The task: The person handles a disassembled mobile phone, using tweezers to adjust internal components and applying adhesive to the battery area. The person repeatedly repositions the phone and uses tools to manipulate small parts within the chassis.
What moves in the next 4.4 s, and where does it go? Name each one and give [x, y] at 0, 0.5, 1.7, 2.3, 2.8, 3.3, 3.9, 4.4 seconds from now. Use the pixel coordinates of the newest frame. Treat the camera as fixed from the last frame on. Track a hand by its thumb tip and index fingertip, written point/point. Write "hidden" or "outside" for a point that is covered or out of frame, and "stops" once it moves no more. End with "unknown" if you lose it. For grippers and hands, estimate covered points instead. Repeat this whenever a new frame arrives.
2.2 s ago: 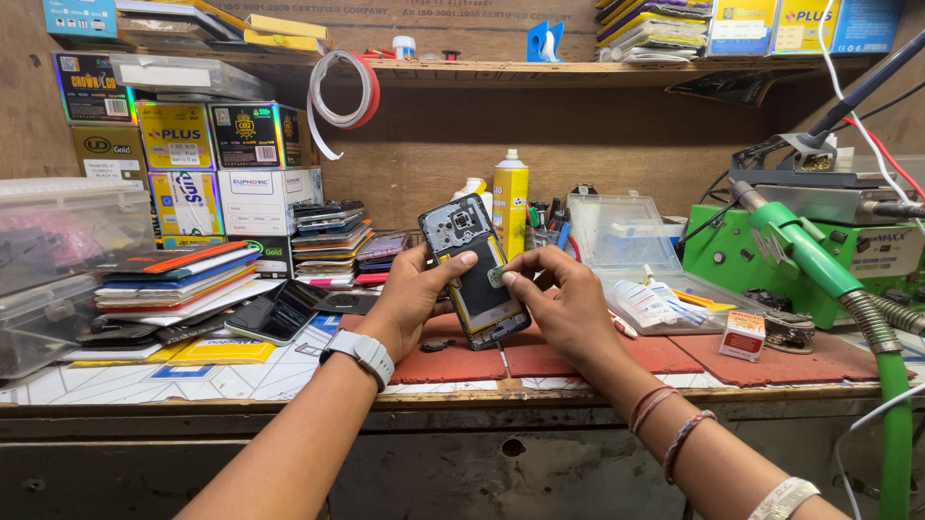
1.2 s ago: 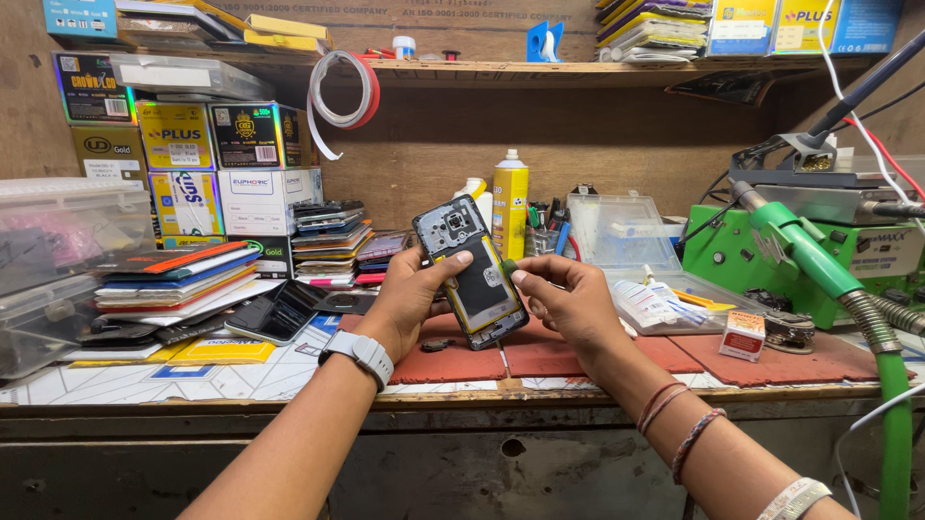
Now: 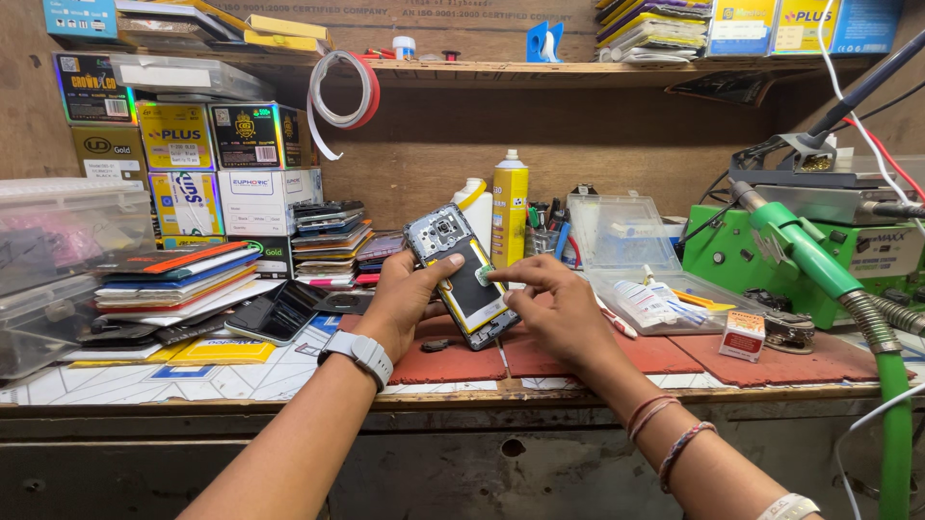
right hand: [509, 295]/[491, 276] [509, 307]/[488, 280] [516, 295]/[499, 279] [511, 317]/[480, 278] [511, 304]/[489, 288] [519, 293]/[506, 277] [518, 295]/[504, 269] [510, 310]/[485, 283]

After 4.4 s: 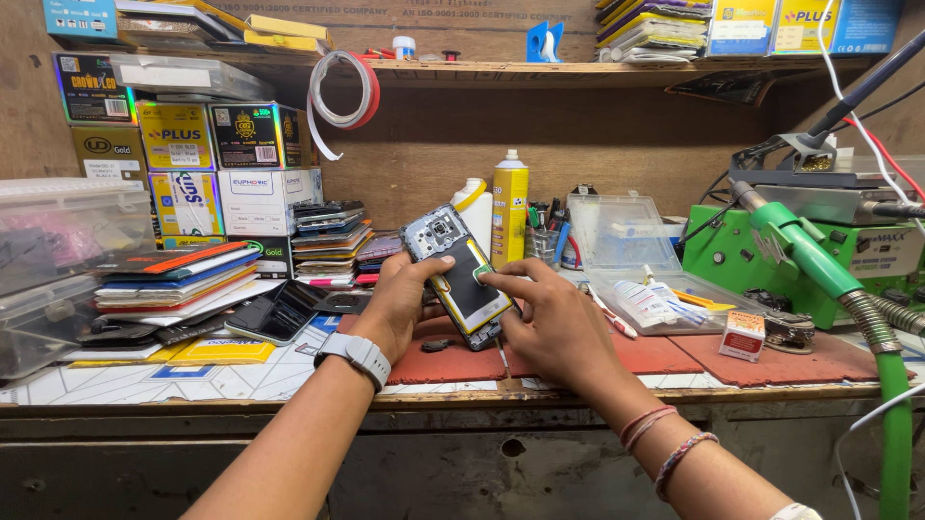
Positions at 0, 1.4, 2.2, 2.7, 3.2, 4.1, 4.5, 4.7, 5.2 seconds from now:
disassembled smartphone: [461, 277] [498, 276] [499, 278] [492, 278] [487, 277] [481, 280] stops
left hand: [449, 260]/[455, 259] [482, 277]/[490, 268] [486, 278]/[494, 263] [478, 275]/[483, 261] [471, 273]/[472, 260] [469, 274]/[464, 253] stops
right hand: [509, 311]/[485, 284] [515, 282]/[524, 290] [512, 289]/[526, 293] [514, 284]/[516, 286] [511, 297]/[513, 290] [523, 286]/[525, 283] [671, 298]/[653, 284] [680, 312]/[657, 293] [643, 295]/[649, 293]

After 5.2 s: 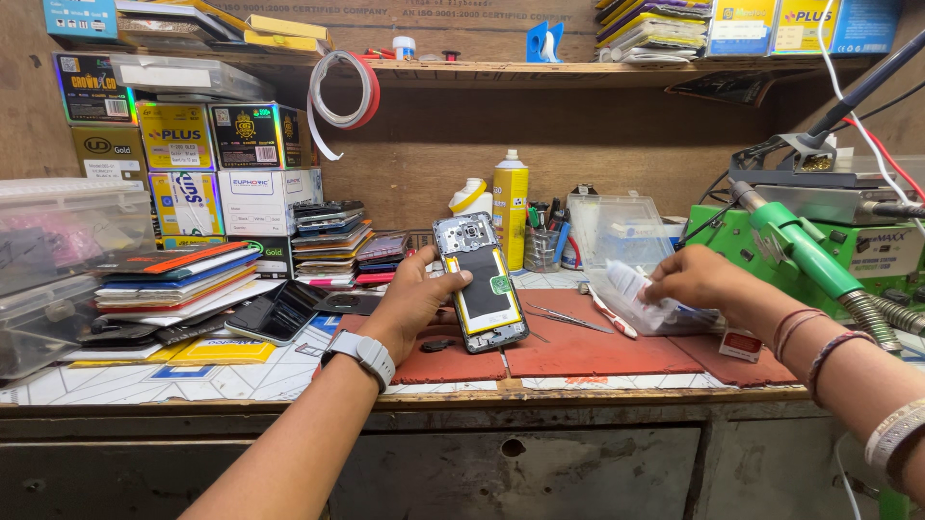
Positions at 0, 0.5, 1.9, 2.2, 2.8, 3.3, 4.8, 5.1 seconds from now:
disassembled smartphone: [480, 282] [480, 283] [478, 287] [479, 288] [478, 289] [480, 292] [486, 331] [486, 331]
red and white glue tube: [639, 290] [592, 266] [630, 227] [647, 278] [645, 303] stops
crumpled blue and white glue tube: [671, 304] [671, 304] [671, 304] [671, 304] [667, 294] [661, 248] [555, 285] [556, 275]
small white glue cap: hidden hidden hidden hidden hidden [621, 224] [494, 293] [496, 295]
left hand: [468, 276]/[461, 252] [468, 277]/[462, 255] [467, 280]/[459, 258] [467, 280]/[455, 258] [467, 280]/[458, 260] [466, 283]/[461, 267] [493, 316]/[495, 294] [499, 305]/[500, 295]
right hand: [643, 295]/[649, 293] [621, 268]/[617, 257] [657, 238]/[654, 223] [658, 280]/[647, 266] [666, 293]/[665, 272] [657, 248]/[660, 239] [549, 285]/[562, 270] [544, 281]/[548, 268]

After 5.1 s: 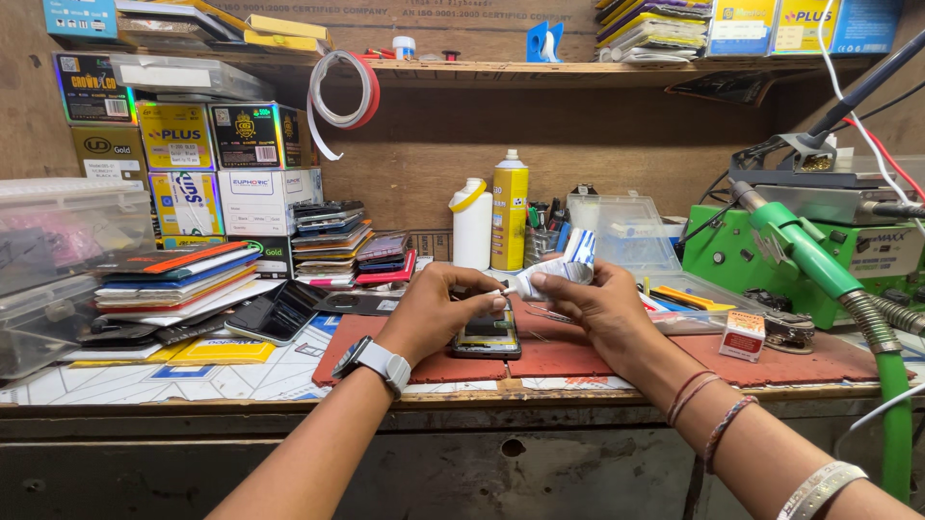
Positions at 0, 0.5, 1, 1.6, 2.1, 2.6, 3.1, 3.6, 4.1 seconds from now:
crumpled blue and white glue tube: [556, 272] [562, 270] [563, 269] [566, 269] [582, 266] [560, 280] [553, 283] stops
small white glue cap: [496, 293] [501, 286] [500, 284] [498, 281] [479, 274] [467, 276] stops
left hand: [500, 304]/[500, 293] [502, 291]/[505, 302] [499, 290]/[503, 288] [498, 284]/[506, 283] [474, 277]/[484, 276] [469, 279]/[474, 268] [468, 285]/[472, 278] [468, 285]/[470, 280] [468, 287]/[472, 285]
right hand: [544, 280]/[548, 267] [547, 272]/[538, 270] [549, 271]/[538, 273] [551, 268]/[539, 270] [567, 264]/[554, 267] [544, 287]/[537, 291] [538, 303]/[538, 306] stops

